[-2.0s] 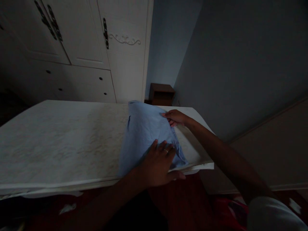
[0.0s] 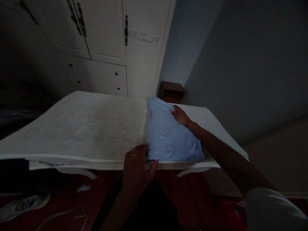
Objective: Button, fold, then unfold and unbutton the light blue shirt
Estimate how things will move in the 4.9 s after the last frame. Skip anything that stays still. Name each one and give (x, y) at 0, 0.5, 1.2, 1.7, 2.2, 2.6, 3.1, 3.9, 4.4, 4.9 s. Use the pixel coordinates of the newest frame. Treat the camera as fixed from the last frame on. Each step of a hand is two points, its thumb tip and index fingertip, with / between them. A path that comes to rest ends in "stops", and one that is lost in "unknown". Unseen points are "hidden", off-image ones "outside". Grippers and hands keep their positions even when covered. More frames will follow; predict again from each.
left hand: (152, 158)/(148, 146) (152, 154)/(147, 142) (144, 156)/(151, 139) (144, 155)/(162, 142) (165, 143)/(161, 140) (173, 132)/(166, 121) (174, 137)/(166, 122) (168, 133)/(167, 126) (149, 118)/(148, 116) (154, 121)/(149, 118)
right hand: (170, 110)/(173, 106) (186, 156)/(183, 144) (199, 160)/(193, 159) (207, 166)/(199, 159) (202, 147)/(194, 143) (161, 102)/(163, 95) (149, 103)/(150, 100) (149, 104)/(155, 99) (176, 108)/(179, 111) (179, 113)/(185, 114)

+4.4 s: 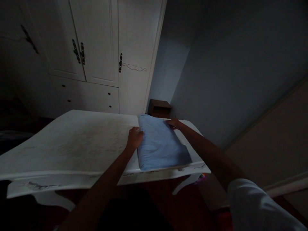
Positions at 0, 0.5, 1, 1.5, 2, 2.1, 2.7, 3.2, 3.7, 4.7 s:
light blue button-up shirt: (159, 141) (160, 141) (159, 142) (161, 141) (161, 141) (161, 141) (163, 141) (165, 140) (162, 141) (167, 139)
left hand: (142, 132)/(141, 130) (147, 134)/(142, 132) (149, 129)/(142, 132) (148, 144)/(140, 149) (149, 157)/(141, 166) (149, 157)/(141, 168) (153, 159)/(147, 163) (154, 150)/(153, 149) (143, 155)/(140, 152) (161, 150)/(158, 150)
right hand: (164, 122)/(167, 124) (167, 126)/(172, 127) (167, 129)/(171, 132) (185, 154)/(185, 151) (188, 152)/(187, 151) (187, 149)/(186, 147) (178, 177)/(173, 178) (178, 152)/(161, 156) (188, 137)/(178, 146) (171, 124)/(171, 123)

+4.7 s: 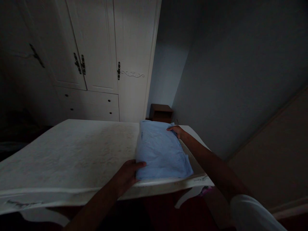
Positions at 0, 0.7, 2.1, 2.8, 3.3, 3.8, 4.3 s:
light blue button-up shirt: (160, 149) (190, 147) (189, 148) stops
left hand: (150, 164)/(148, 162) (189, 160)/(184, 157) (201, 185)/(198, 167) (114, 157)/(118, 156) (106, 154)/(111, 155) (107, 155)/(107, 161) (107, 155)/(105, 164)
right hand: (167, 130)/(168, 130) (190, 132)/(191, 131) (168, 125)/(168, 122) (125, 154)/(122, 154) (124, 163)/(120, 162) stops

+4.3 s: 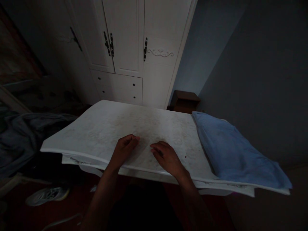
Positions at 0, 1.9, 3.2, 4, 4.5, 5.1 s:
light blue button-up shirt: (231, 150) (220, 143) (182, 148) (151, 147) (149, 153) (146, 158)
right hand: (152, 150)/(149, 149) (236, 136)/(239, 134) (117, 165)/(118, 168) (153, 186)/(146, 172) (163, 146)/(151, 138) (148, 150)/(135, 133)

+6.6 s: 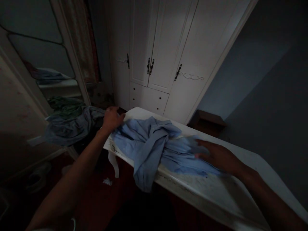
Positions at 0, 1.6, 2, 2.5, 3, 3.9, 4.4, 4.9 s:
light blue button-up shirt: (156, 146) (159, 150) (160, 149) (161, 145) (160, 144) (162, 142) stops
right hand: (196, 155)/(193, 144) (211, 136)/(212, 136) (168, 167)/(167, 157) (166, 134)/(166, 136) (162, 155)/(163, 142) (163, 141)/(169, 145) (163, 138)/(160, 140) (162, 139)/(158, 138)

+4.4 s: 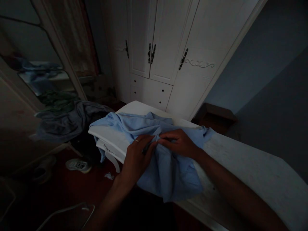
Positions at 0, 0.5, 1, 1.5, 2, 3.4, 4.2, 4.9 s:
left hand: (156, 144)/(157, 138) (155, 141)/(157, 140) (154, 141)/(156, 143) (153, 142)/(154, 146) (154, 144)/(155, 147) (143, 143)/(146, 150) (163, 153)/(157, 147) (158, 149)/(159, 154)
right hand: (159, 141)/(155, 143) (158, 142)/(153, 140) (157, 143)/(154, 142) (155, 146)/(155, 144) (158, 146)/(157, 145) (173, 145)/(174, 146) (163, 147)/(161, 150) (161, 147)/(159, 148)

